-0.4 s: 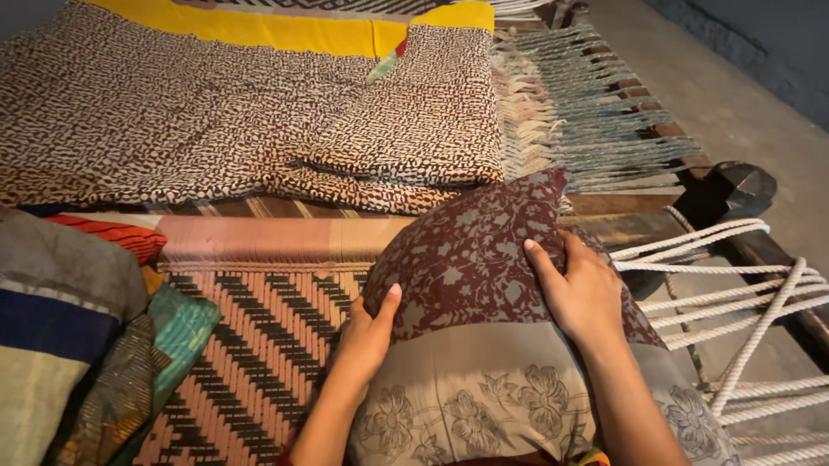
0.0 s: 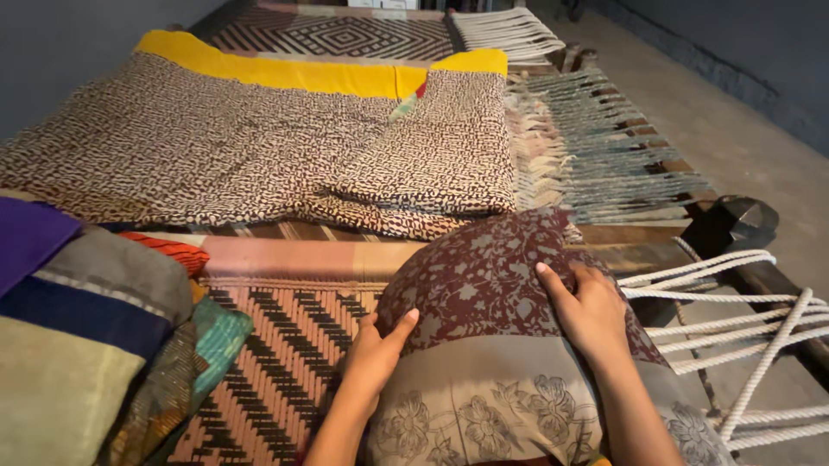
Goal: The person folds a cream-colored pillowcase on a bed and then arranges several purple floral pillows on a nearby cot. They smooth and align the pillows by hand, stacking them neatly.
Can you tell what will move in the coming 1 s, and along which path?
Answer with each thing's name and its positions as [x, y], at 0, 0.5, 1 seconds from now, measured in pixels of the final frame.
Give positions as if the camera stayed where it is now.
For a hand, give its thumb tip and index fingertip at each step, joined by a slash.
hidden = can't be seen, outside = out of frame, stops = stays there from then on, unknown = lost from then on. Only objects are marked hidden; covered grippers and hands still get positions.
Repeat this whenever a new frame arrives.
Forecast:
maroon and grey floral pillow: [503, 344] [488, 349] [458, 342]
left hand: [414, 313]/[379, 313] [410, 346]/[384, 342] [372, 339]/[352, 362]
right hand: [542, 269]/[567, 270] [510, 284]/[530, 270] [504, 283]/[538, 266]

